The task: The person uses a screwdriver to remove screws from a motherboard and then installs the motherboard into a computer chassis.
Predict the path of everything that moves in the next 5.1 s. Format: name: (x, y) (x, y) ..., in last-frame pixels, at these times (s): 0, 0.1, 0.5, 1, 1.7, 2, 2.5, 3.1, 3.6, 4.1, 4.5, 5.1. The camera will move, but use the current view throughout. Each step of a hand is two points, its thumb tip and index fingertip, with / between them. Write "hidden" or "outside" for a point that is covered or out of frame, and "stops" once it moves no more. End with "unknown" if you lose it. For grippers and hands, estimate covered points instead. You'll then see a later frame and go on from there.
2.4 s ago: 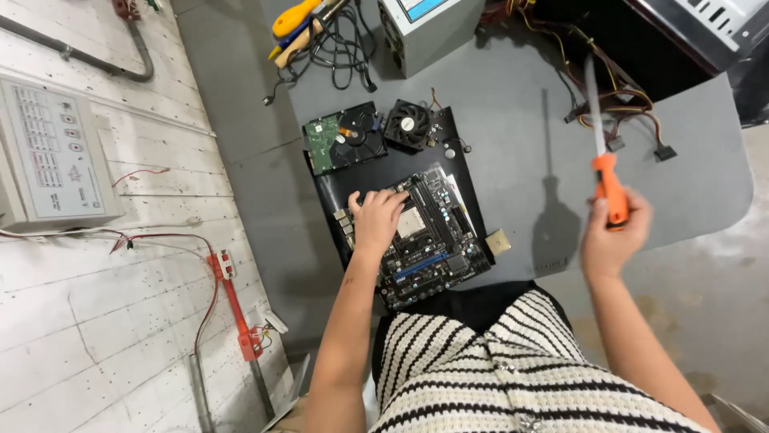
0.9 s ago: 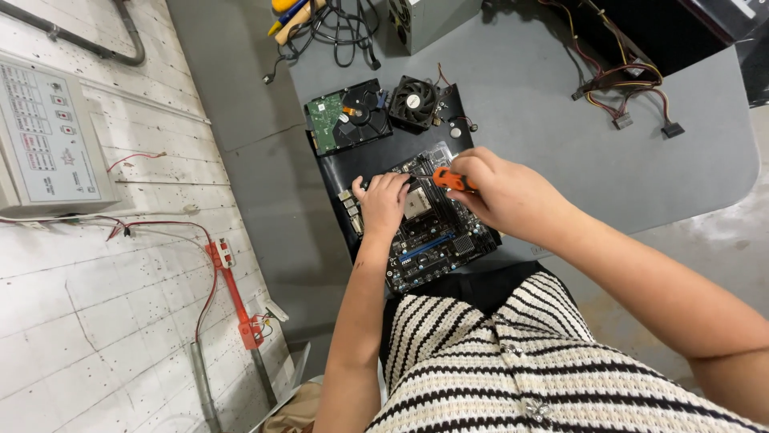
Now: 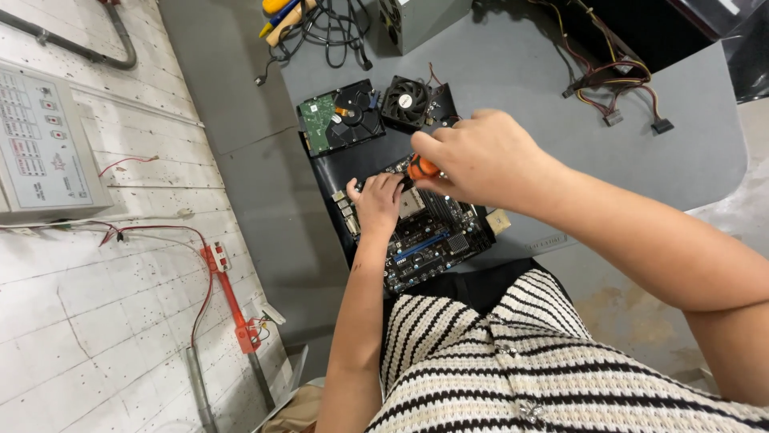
orange-handled screwdriver: (419, 168) (420, 167) (417, 169) (414, 163) (409, 154) (398, 163) (405, 165) (408, 168) (409, 170) (411, 172) (412, 173) (418, 163)
left hand: (401, 181)/(398, 185) (402, 181)/(399, 183) (399, 181)/(398, 186) (395, 181)/(397, 188) (417, 172)/(412, 166) (420, 178)/(408, 160) (417, 176)/(410, 154) (403, 191)/(399, 181) (395, 183)/(393, 189) (398, 185)/(395, 186) (397, 183)/(397, 185) (384, 208)/(375, 190)
right hand: (421, 182)/(439, 158) (417, 181)/(438, 154) (419, 181)/(435, 155) (426, 188)/(397, 149) (418, 169)/(406, 159) (388, 175)/(414, 149) (406, 190)/(420, 149) (417, 168)/(411, 155) (403, 183)/(408, 154) (425, 194)/(409, 171) (422, 189)/(419, 159) (429, 173)/(424, 155)

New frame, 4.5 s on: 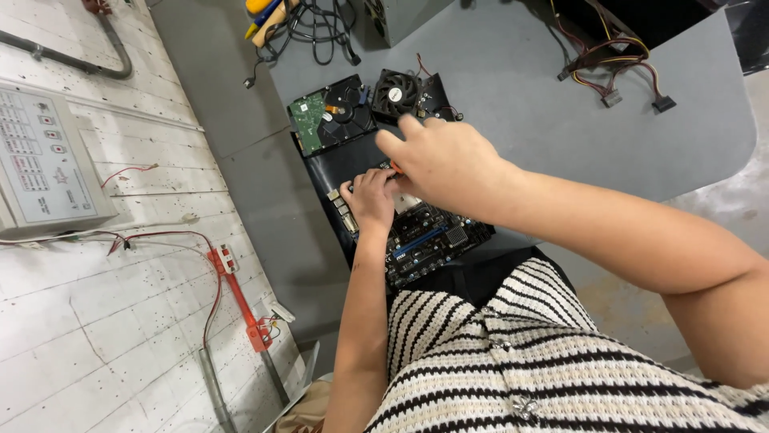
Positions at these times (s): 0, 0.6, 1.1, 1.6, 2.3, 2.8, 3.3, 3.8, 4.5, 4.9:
orange-handled screwdriver: (395, 167) (400, 156) (405, 145) (401, 166) (396, 161) (396, 164) (398, 147) (400, 153) (406, 168) (439, 132)
left hand: (389, 177)/(389, 178) (377, 202)/(368, 184) (378, 189)/(372, 185) stops
right hand: (408, 182)/(401, 152) (413, 166)/(406, 148) (427, 164)/(385, 157) (404, 178)/(403, 149) (414, 195)/(365, 137) (405, 168)/(407, 151) (382, 156)/(419, 138) (416, 197)/(387, 131) (426, 182)/(421, 155) (487, 133)/(465, 106)

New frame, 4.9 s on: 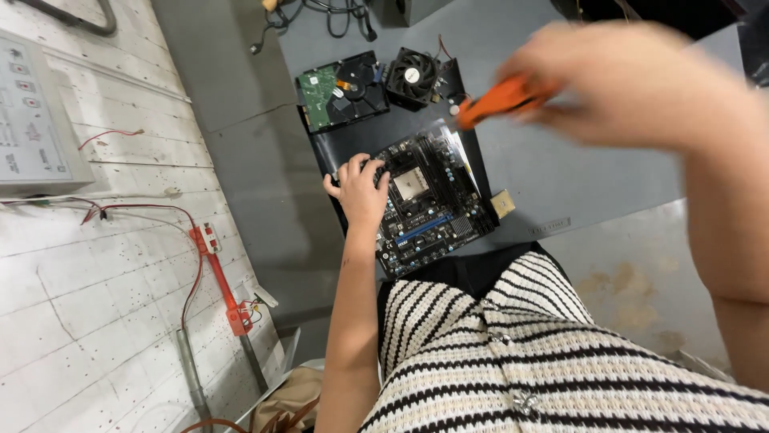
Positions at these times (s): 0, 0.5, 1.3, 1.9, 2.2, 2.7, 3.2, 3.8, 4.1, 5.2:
orange-handled screwdriver: (473, 112) (608, 134) (569, 161) (566, 156) (566, 159) (564, 159) (564, 158) (445, 156) (430, 158) hidden
left hand: (386, 174)/(382, 167) (402, 159)/(396, 154) (393, 119)/(394, 113) (375, 171)/(378, 167) (377, 171)/(379, 167) (376, 171)/(380, 167) (377, 173)/(376, 172) stops
right hand: (525, 117)/(504, 86) (660, 164)/(631, 158) (612, 183)/(584, 185) (609, 180)/(584, 182) (609, 180)/(583, 181) (608, 180)/(583, 181) (608, 179)/(584, 180) (477, 169)/(478, 137) (451, 168)/(451, 142) (408, 168)/(390, 177)

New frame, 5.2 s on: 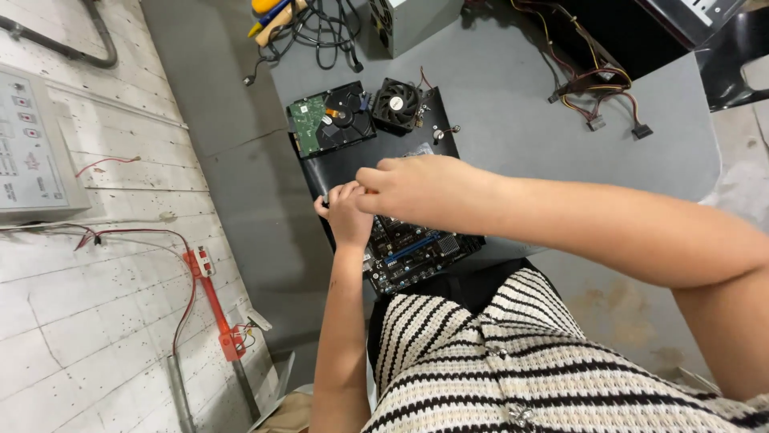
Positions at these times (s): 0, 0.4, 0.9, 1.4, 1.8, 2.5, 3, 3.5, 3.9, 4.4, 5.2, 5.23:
left hand: (371, 192)/(368, 190) (375, 193)/(365, 177) (368, 187)/(363, 172) (375, 182)/(362, 171) (371, 190)/(359, 167) (366, 188)/(356, 191) (375, 197)/(350, 160) (385, 194)/(350, 161) (366, 186)/(331, 164) (362, 192)/(343, 172) (380, 197)/(375, 187) (379, 197)/(375, 188)
right hand: (399, 192)/(382, 200) (351, 175)/(378, 184) (348, 190)/(380, 173) (374, 188)/(352, 172) (370, 205)/(350, 167) (375, 182)/(385, 187) (340, 214)/(367, 164) (382, 185)/(359, 172) (354, 173)/(375, 161) (389, 189)/(340, 186) (388, 186)/(384, 196) (388, 187)/(384, 196)

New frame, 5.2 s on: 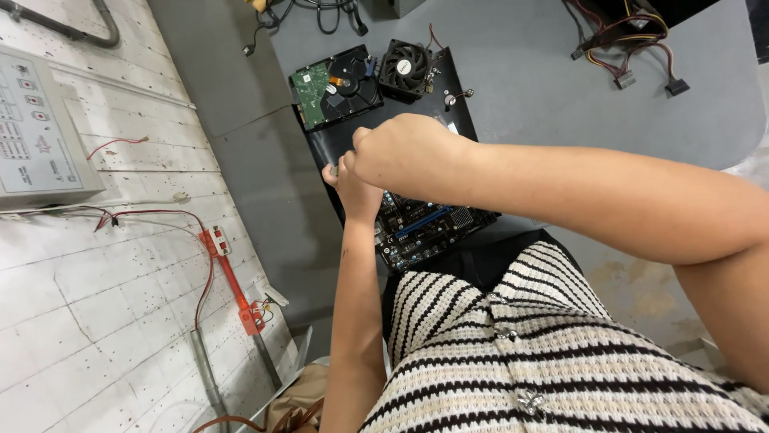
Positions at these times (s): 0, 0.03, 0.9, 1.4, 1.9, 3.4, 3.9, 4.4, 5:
orange-handled screwdriver: hidden hidden (582, 109) (544, 135) (553, 127) (546, 132) stops
square CPU chip: (505, 194) (505, 194) (505, 194) (505, 194) (518, 199) (378, 213) (395, 187) (430, 199) (454, 225)
left hand: (388, 168)/(383, 158) (388, 168)/(383, 158) (387, 164)/(388, 156) (500, 214)/(498, 182) (528, 210)/(512, 187) (389, 222)/(366, 208) (404, 198)/(385, 180) (450, 211)/(429, 187) (456, 230)/(452, 207)
right hand: (394, 152)/(389, 163) (394, 152)/(390, 163) (632, 130)/(624, 129) (552, 183)/(573, 160) (570, 178)/(586, 142) (402, 198)/(388, 194) (430, 188)/(433, 180) (464, 201)/(434, 195) (489, 202)/(469, 193)

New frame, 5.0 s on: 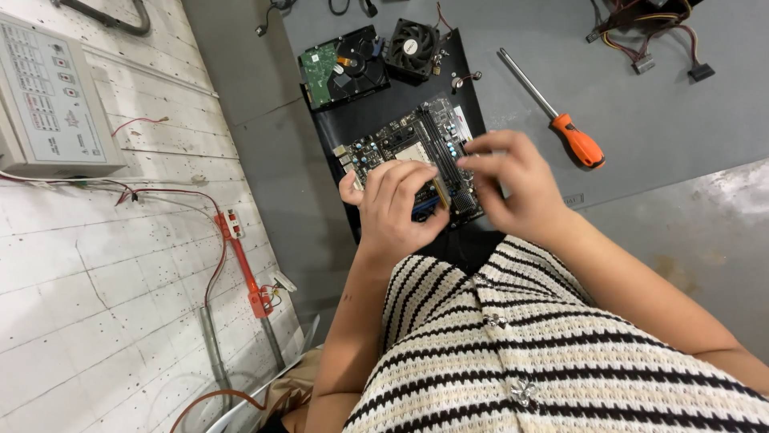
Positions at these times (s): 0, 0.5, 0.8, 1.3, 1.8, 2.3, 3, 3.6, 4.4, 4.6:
square CPU chip: (441, 191) (455, 203) (432, 180) (408, 156) (410, 160) (402, 160) (410, 156) stops
left hand: (445, 198)/(438, 170) (469, 214)/(452, 178) (450, 189)/(426, 164) (420, 162)/(405, 140) (417, 170)/(411, 144) (403, 173)/(391, 153) (413, 170)/(402, 149) (413, 170)/(404, 149) (432, 162)/(412, 153) (414, 171)/(391, 155)
right hand: (482, 173)/(459, 161) (472, 221)/(477, 179) (469, 182)/(474, 142) (478, 182)/(478, 154) (478, 178)/(476, 152) (476, 176)/(472, 159) (477, 177)/(474, 163) (475, 182)/(471, 169) (471, 184)/(466, 160) (474, 185)/(468, 161)

